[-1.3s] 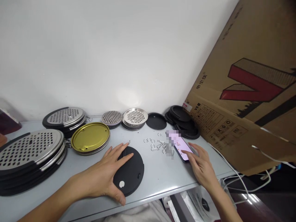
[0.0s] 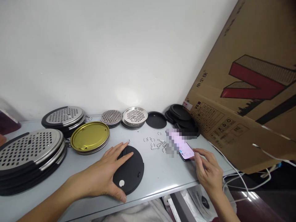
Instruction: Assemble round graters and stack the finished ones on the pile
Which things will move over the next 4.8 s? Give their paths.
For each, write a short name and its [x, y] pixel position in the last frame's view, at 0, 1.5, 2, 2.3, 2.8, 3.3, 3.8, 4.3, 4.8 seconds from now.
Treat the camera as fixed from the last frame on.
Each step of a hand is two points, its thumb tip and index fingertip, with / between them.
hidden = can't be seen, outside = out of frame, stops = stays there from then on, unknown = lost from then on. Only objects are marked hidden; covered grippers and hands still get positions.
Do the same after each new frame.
round steel grater with black cover: hidden hidden [127, 170] [127, 170] [127, 170] [127, 170] [127, 170] [122, 177] [123, 183]
right hand: [196, 156]/[190, 158] [190, 150]/[190, 142] [186, 142]/[179, 137] [184, 139]/[177, 136] [185, 140]/[179, 136] [196, 145]/[191, 141] [194, 149]/[189, 144] [186, 160]/[181, 155] [183, 159]/[180, 154]

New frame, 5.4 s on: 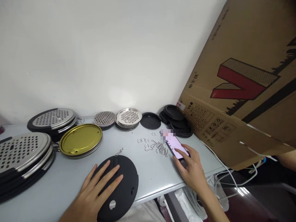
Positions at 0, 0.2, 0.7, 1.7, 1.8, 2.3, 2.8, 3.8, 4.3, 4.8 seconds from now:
round steel grater with black cover: [115, 187] [115, 187] [115, 187] [115, 187] [115, 188] [115, 188] [115, 187] [108, 155] [115, 163] [118, 166]
left hand: [111, 200]/[123, 177] [111, 200]/[123, 177] [110, 200]/[123, 178] [111, 199]/[123, 177] [111, 200]/[123, 177] [111, 201]/[123, 177] [111, 205]/[123, 177] [103, 160]/[106, 149] [106, 148]/[110, 147] [111, 154]/[112, 147]
right hand: [175, 157]/[175, 150] [175, 155]/[178, 150] [172, 155]/[177, 146] [171, 155]/[176, 143] [172, 153]/[176, 142] [182, 148]/[179, 147] [184, 148]/[179, 149] [184, 147]/[179, 150] [188, 146]/[183, 148] [192, 148]/[185, 154]

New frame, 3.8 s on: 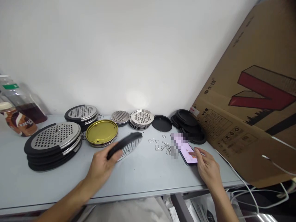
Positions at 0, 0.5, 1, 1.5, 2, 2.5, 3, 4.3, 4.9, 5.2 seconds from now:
round steel grater with black cover: [125, 147] [129, 155] [131, 158] [132, 159] [132, 159] [132, 160] [131, 159] [119, 126] [90, 113] [81, 109]
left hand: [122, 150]/[123, 141] [123, 141]/[125, 141] [127, 147]/[127, 141] [127, 148]/[127, 142] [127, 147]/[127, 142] [127, 148]/[127, 142] [126, 146]/[126, 140] [107, 116]/[110, 112] unknown
right hand: [196, 152]/[190, 154] [200, 151]/[195, 153] [204, 153]/[197, 159] [198, 165]/[192, 162] [194, 158]/[191, 154] [184, 157]/[187, 148] [167, 149]/[168, 138] [141, 130]/[138, 136] [139, 135]/[134, 135] [138, 137]/[134, 136]

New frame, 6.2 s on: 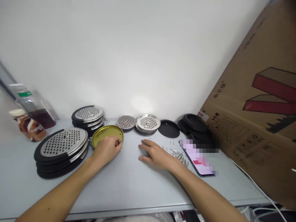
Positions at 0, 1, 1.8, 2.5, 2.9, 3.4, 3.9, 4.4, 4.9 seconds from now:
gold metal base plate: [108, 136] hidden [134, 147] [139, 162] [140, 162] [138, 165] [140, 166] [142, 165] [142, 165]
small perforated steel disc: [126, 121] [126, 121] [126, 121] [126, 121] [126, 121] [126, 121] [127, 121] [127, 121] [134, 130]
right hand: [140, 159]/[139, 147] [141, 159]/[139, 147] [155, 139]/[150, 138] [150, 147]/[146, 144] [149, 148]/[145, 145] [147, 149]/[143, 148] [147, 150]/[146, 151] [148, 150]/[144, 148] [152, 142]/[148, 139]

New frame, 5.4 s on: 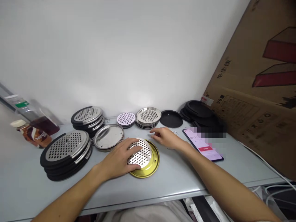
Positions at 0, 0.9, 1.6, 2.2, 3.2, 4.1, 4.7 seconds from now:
gold metal base plate: [144, 159] [140, 160] stops
small perforated steel disc: [138, 153] [140, 159] stops
left hand: [137, 164]/[143, 148] [134, 150]/[141, 145] [129, 151]/[138, 147] [129, 151]/[138, 148] [138, 167]/[142, 155] [136, 187]/[144, 156] [136, 185]/[143, 154]
right hand: [151, 135]/[148, 133] [149, 141]/[145, 138] [147, 148]/[142, 148] [147, 149]/[141, 146] [144, 142]/[136, 143] [142, 145]/[136, 147] [145, 139]/[138, 139]

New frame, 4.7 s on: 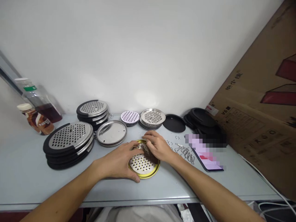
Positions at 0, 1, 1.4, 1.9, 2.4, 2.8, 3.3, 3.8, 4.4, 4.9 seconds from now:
rimmed perforated steel lid: [153, 117] [153, 117] [152, 116] [155, 110] [151, 121] [144, 140] [145, 156] [148, 156] [145, 156] [145, 157]
left hand: [137, 184]/[146, 154] [137, 177]/[144, 143] [137, 181]/[144, 145] [135, 182]/[142, 143] [141, 153]/[134, 125] [132, 138]/[131, 125] [137, 151]/[136, 141] [138, 149]/[137, 145] [136, 149]/[135, 146] [135, 151]/[134, 146]
right hand: [149, 140]/[142, 138] [169, 130]/[166, 130] [164, 123]/[159, 121] [167, 120]/[162, 118] [169, 123]/[166, 124] [161, 132]/[157, 128] [154, 146]/[152, 143] [152, 146]/[152, 141] [152, 151]/[151, 143] [153, 155]/[150, 142]

